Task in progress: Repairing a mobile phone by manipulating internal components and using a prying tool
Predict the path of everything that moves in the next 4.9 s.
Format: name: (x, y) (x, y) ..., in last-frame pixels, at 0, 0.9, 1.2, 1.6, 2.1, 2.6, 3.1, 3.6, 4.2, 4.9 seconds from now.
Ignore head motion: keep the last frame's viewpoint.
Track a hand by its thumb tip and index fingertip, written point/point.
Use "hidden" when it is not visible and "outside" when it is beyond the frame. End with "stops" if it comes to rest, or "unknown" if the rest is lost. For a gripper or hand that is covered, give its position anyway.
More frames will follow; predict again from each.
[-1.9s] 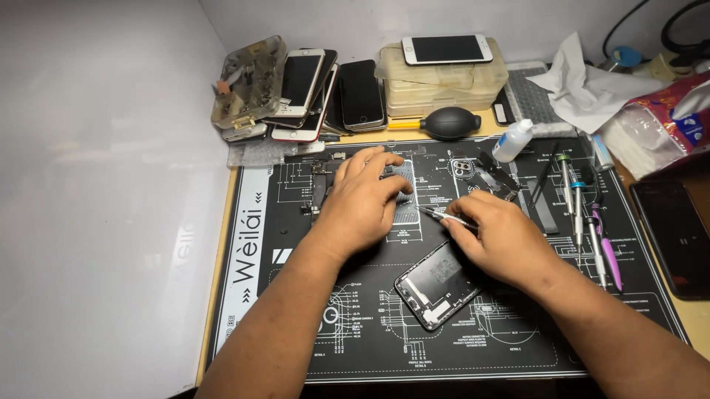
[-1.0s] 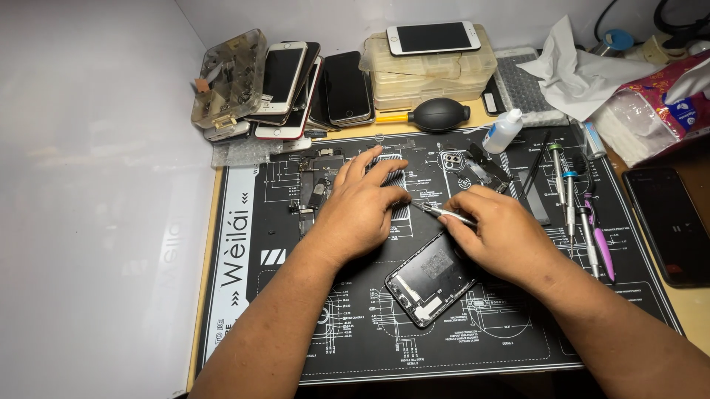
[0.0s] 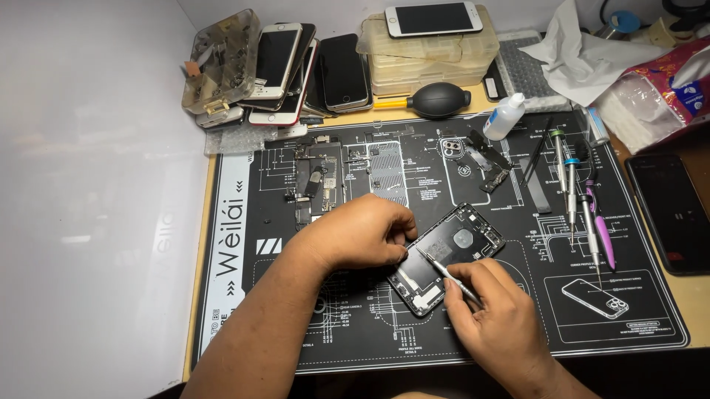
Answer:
silver screwdriver with red cap: (458, 285) (451, 279) (451, 280) (448, 277) (449, 278) (450, 277) (455, 282) (466, 282) (469, 279) (491, 269)
left hand: (394, 249)/(409, 245) (394, 249)/(409, 246) (393, 247)/(409, 247) (391, 248)/(409, 247) (393, 247)/(409, 247) (393, 247)/(411, 246) (393, 247)/(410, 246) (412, 256)/(421, 234) (423, 246)/(422, 241) (403, 186)/(404, 185)
right hand: (450, 282)/(451, 274) (435, 283)/(444, 262) (435, 279)/(445, 270) (439, 276)/(447, 277) (440, 277)/(452, 280) (440, 279)/(450, 278) (443, 280)/(454, 275) (453, 278)/(460, 273) (455, 276)/(462, 271) (476, 264)/(484, 259)

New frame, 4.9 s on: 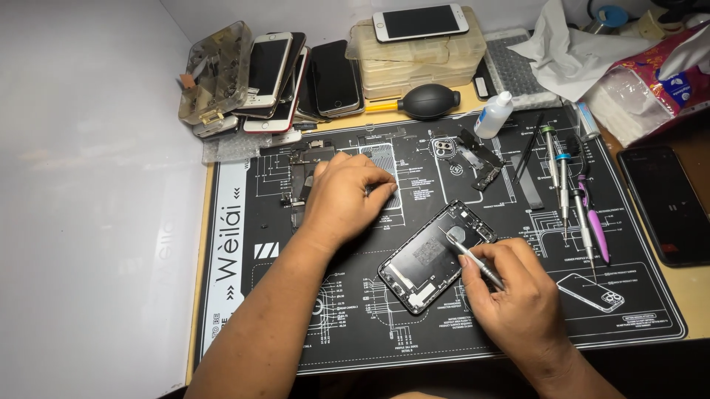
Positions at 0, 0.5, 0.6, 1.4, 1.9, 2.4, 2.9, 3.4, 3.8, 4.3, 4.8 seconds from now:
silver screwdriver with red cap: (480, 265) (478, 266) (478, 266) (477, 266) (475, 266) (475, 266) (480, 254) (506, 191) (485, 179) (478, 205) (462, 213)
left hand: (392, 186)/(394, 186) (395, 187)/(394, 186) (396, 188)/(396, 187) (391, 182)/(390, 185) (386, 183)/(383, 187) (382, 174)/(379, 184) (415, 248)/(394, 234) (432, 313)/(425, 227) (389, 288)/(411, 196) stops
right hand: (465, 261)/(473, 255) (462, 259)/(469, 258) (462, 260)/(470, 257) (462, 262)/(470, 257) (461, 262)/(469, 258) (462, 261)/(468, 258) (465, 247)/(469, 243) (513, 216)/(513, 192) (477, 191)/(469, 169) (479, 218)/(472, 212) (469, 222)/(454, 215)

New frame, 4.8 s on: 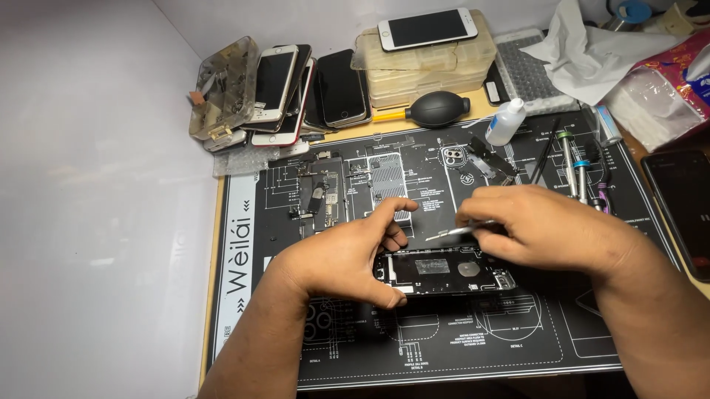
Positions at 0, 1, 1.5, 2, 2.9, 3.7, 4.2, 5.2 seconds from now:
silver screwdriver with red cap: (470, 229) (471, 220) (527, 196) (503, 228) (515, 227) stops
black tweezers: (545, 151) (545, 151) (545, 151) (545, 151) (545, 166) (580, 131) (569, 136) (556, 166)
left hand: (396, 305)/(416, 212) (395, 305)/(417, 214) (400, 317)/(430, 224) (405, 321)/(431, 227) (407, 308)/(428, 216) stops
right hand: (479, 237)/(463, 228) (471, 229)/(472, 224) (540, 210)/(531, 200) (508, 241)/(512, 230) (540, 157)/(557, 148) (595, 147)/(581, 123) (578, 146)/(558, 141) (532, 175)/(518, 174)

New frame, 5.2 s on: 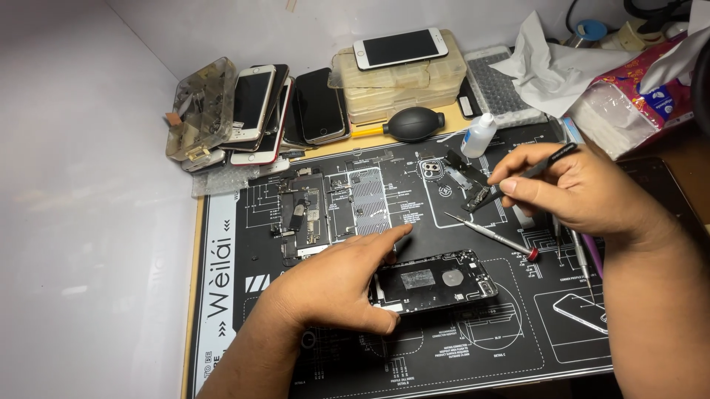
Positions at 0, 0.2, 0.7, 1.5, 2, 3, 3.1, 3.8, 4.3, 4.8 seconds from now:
black tweezers: (526, 176) (506, 193) (496, 216) (491, 209) (489, 211) (487, 211) (486, 212) (476, 213) stops
right hand: (506, 184)/(493, 184) (489, 203)/(484, 211) (484, 237)/(478, 232) (474, 222)/(481, 236) (472, 222)/(485, 236) (470, 223)/(484, 236) (469, 224)/(483, 235) (459, 227)/(469, 236) stops

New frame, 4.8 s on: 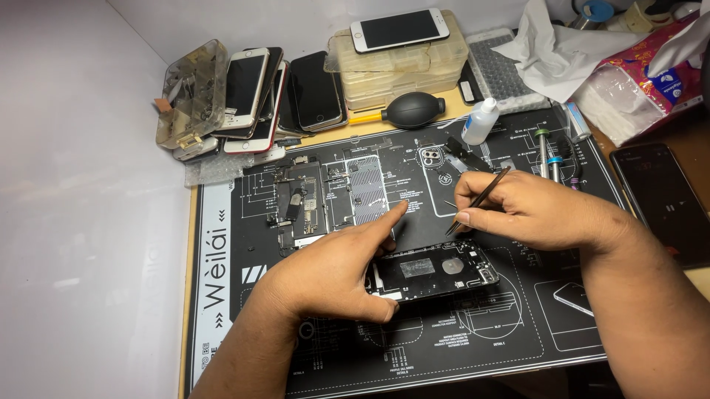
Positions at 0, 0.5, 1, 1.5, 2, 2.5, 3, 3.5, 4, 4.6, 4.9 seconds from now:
open black phone housing: (430, 270) (430, 271) (430, 273) (421, 287) (422, 275) stops
silver screwdriver with red cap: (494, 224) (494, 224) (494, 224) (489, 220) (494, 265) (446, 310) (434, 308) (425, 303) stops
black tweezers: (478, 201) (506, 186) (541, 158) (538, 181) stops
left hand: (388, 312)/(404, 200) (389, 313)/(407, 208) (392, 318)/(410, 212) (407, 352)/(400, 252) (425, 324)/(377, 245) (430, 349)/(357, 254) (426, 337)/(364, 258) (425, 335)/(363, 257) stops
right hand: (460, 217)/(469, 221) (483, 203)/(493, 208) (524, 171)/(550, 178) (493, 211)/(510, 204) (488, 275)/(504, 269) (445, 316)/(443, 302) (429, 313)/(431, 300) (427, 309)/(425, 295) (417, 313)/(427, 297) (422, 307)/(436, 316) (420, 310)/(431, 305)

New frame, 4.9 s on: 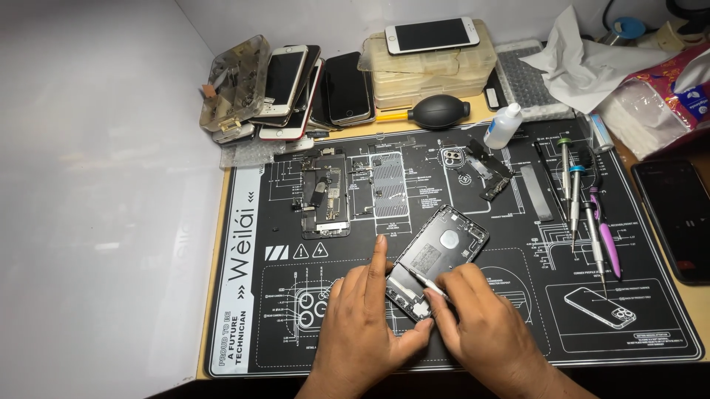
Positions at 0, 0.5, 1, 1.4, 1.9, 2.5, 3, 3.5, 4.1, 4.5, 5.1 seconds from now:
open black phone housing: (435, 264) (435, 264) (435, 264) (439, 273) (443, 288) (443, 288) (443, 288) (443, 288) (475, 266) stops
silver screwdriver with red cap: (434, 287) (433, 288) (433, 287) (460, 291) (468, 211) (458, 215) (463, 217) (534, 255) (478, 302) stops
left hand: (428, 320)/(378, 240) (430, 319)/(379, 240) (426, 318)/(379, 239) (420, 329)/(385, 242) (389, 218)/(398, 205) (385, 202)/(405, 196) (388, 206)/(408, 206) (396, 294)/(391, 227) (479, 327)/(409, 246) (472, 323)/(406, 248) (472, 324)/(405, 248)
right hand: (430, 297)/(440, 294) (431, 299)/(437, 292) (432, 295)/(435, 291) (447, 295)/(450, 282) (451, 212)/(453, 207) (447, 216)/(450, 212) (450, 216)/(451, 212) (527, 262)/(522, 243) (477, 305)/(474, 298) (473, 305)/(474, 308) (472, 306)/(474, 307)

